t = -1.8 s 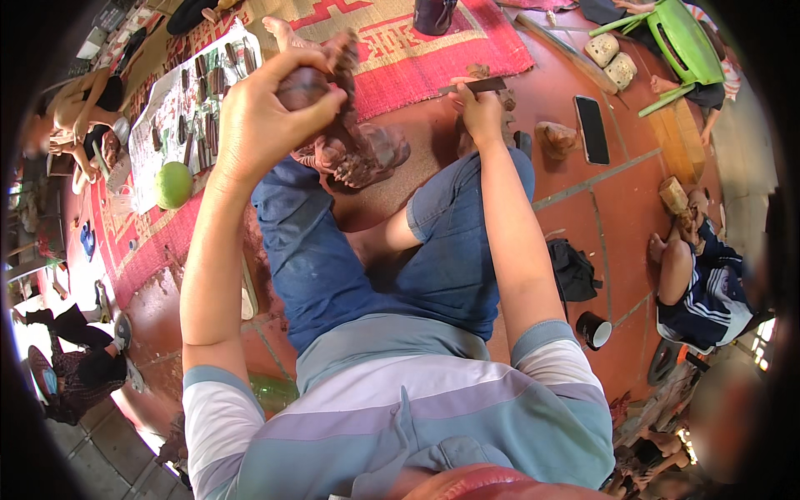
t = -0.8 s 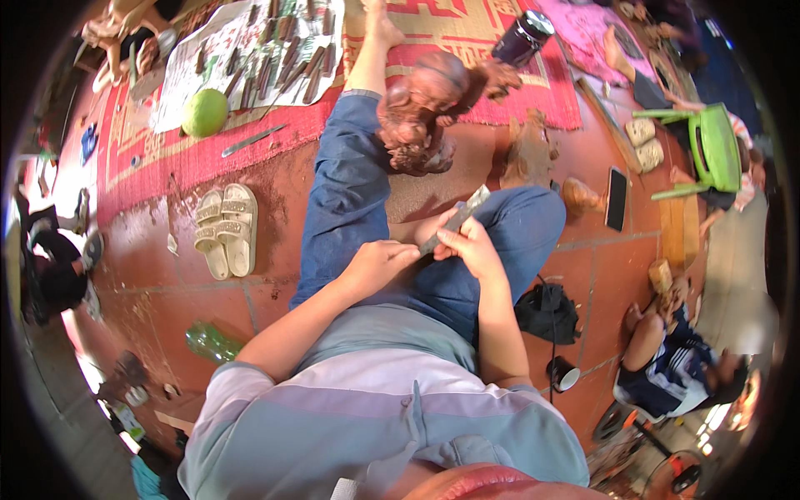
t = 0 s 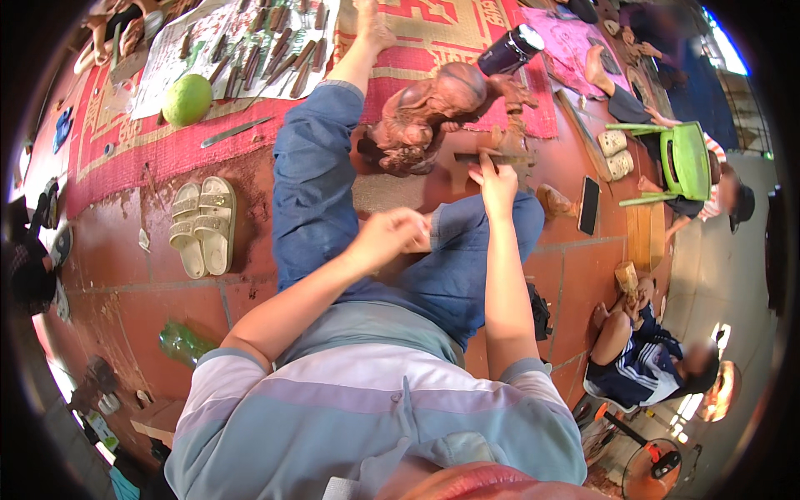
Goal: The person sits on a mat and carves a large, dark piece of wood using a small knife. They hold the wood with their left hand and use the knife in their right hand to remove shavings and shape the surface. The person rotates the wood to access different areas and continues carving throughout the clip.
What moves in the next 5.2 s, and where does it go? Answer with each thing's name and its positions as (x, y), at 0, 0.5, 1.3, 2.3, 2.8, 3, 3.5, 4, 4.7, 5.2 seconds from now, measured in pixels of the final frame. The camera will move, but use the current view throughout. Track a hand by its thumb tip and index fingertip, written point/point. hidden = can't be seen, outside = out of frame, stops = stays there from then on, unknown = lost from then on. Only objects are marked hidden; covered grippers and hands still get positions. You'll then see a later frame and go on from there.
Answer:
dark carved wooden statue: (422, 115) (434, 123) (447, 123) stops
small flat carving knife: (489, 156) (447, 166) (462, 144) (462, 140) (452, 135) (476, 132) (451, 136) (453, 131) (470, 137) (451, 138)
left hand: (421, 220)/(427, 225) (492, 62)/(496, 53) (469, 59)/(477, 80) stops
right hand: (479, 155)/(474, 157) (440, 161)/(444, 161) (447, 155)/(448, 151) (452, 145)/(452, 141) (441, 147)/(438, 142) (458, 137)/(459, 133) (443, 146)/(443, 140) (442, 146)/(439, 142) (456, 140)/(457, 136) (444, 149)/(445, 143)

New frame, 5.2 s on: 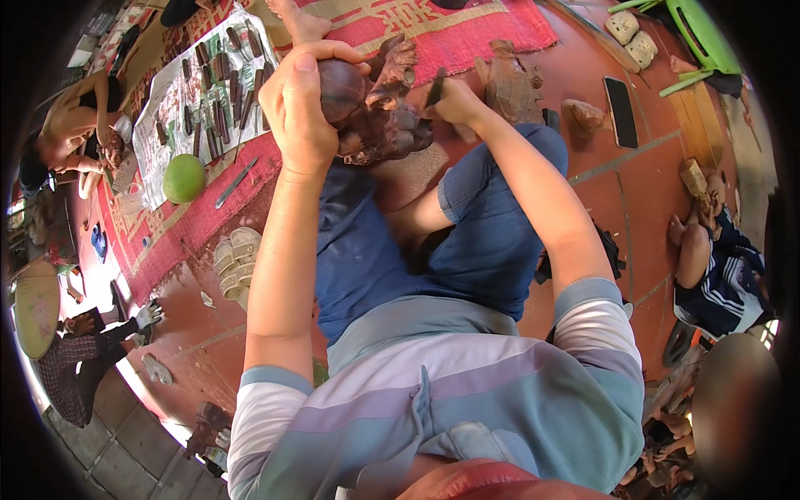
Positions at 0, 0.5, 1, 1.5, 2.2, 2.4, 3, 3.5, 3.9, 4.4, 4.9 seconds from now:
dark carved wooden statue: (371, 102) (371, 105) (371, 106) (368, 104) (372, 107) (372, 108) (355, 100) (380, 116) (377, 117) (377, 110) (374, 109)
small flat carving knife: (434, 92) (441, 96) (461, 68) (446, 77) (445, 87) (457, 68) (462, 71) (466, 74) (464, 79) (448, 71) (433, 90)
left hand: (305, 50)/(353, 51) (305, 56)/(353, 55) (298, 54)/(347, 54) (297, 52)/(345, 53) (299, 52)/(346, 53) (298, 55)/(344, 54) (316, 57)/(340, 57) (347, 47)/(377, 54) (342, 53)/(370, 60) (303, 55)/(350, 54) (286, 57)/(337, 49)
right hand: (432, 107)/(431, 101) (439, 104)/(435, 97) (447, 85)/(445, 78) (442, 91)/(439, 86) (443, 89)/(439, 86) (443, 80)/(443, 77) (434, 87)/(431, 88) (460, 76)/(458, 73) (452, 89)/(450, 84) (436, 81)/(437, 80) (427, 105)/(424, 97)

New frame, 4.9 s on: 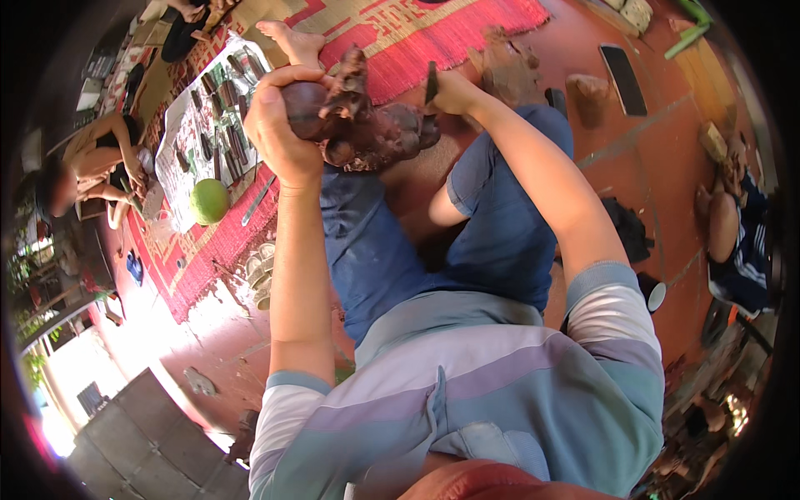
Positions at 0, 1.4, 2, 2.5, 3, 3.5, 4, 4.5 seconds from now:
small flat carving knife: (431, 87) (439, 90) (447, 70) (444, 71) (448, 55) (432, 85) (452, 53) (421, 90)
right hand: (428, 103)/(423, 96) (442, 90)/(435, 84) (442, 81)/(439, 75) (438, 84)/(436, 77) (437, 78)/(435, 71) (432, 95)/(429, 88) (435, 66)/(435, 61) (419, 97)/(416, 91)

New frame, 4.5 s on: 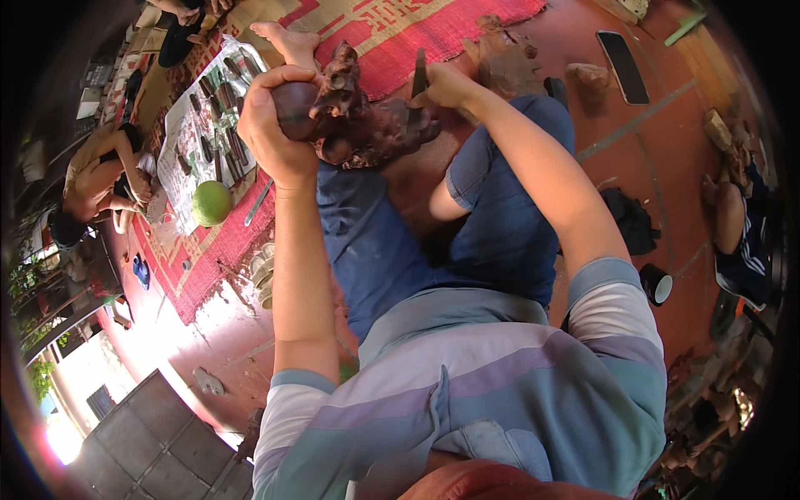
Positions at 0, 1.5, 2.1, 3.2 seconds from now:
dark carved wooden statue: (346, 117) (378, 94) (367, 102) (428, 98)
small flat carving knife: (419, 82) (536, 40) (512, 49) (526, 48)
left hand: (251, 93)/(300, 71) (418, 197)/(424, 201) (349, 82)/(300, 49) (443, 103)/(384, 72)
right hand: (416, 90)/(413, 84) (530, 36)/(531, 30) (503, 47)/(501, 38) (502, 52)/(496, 43)

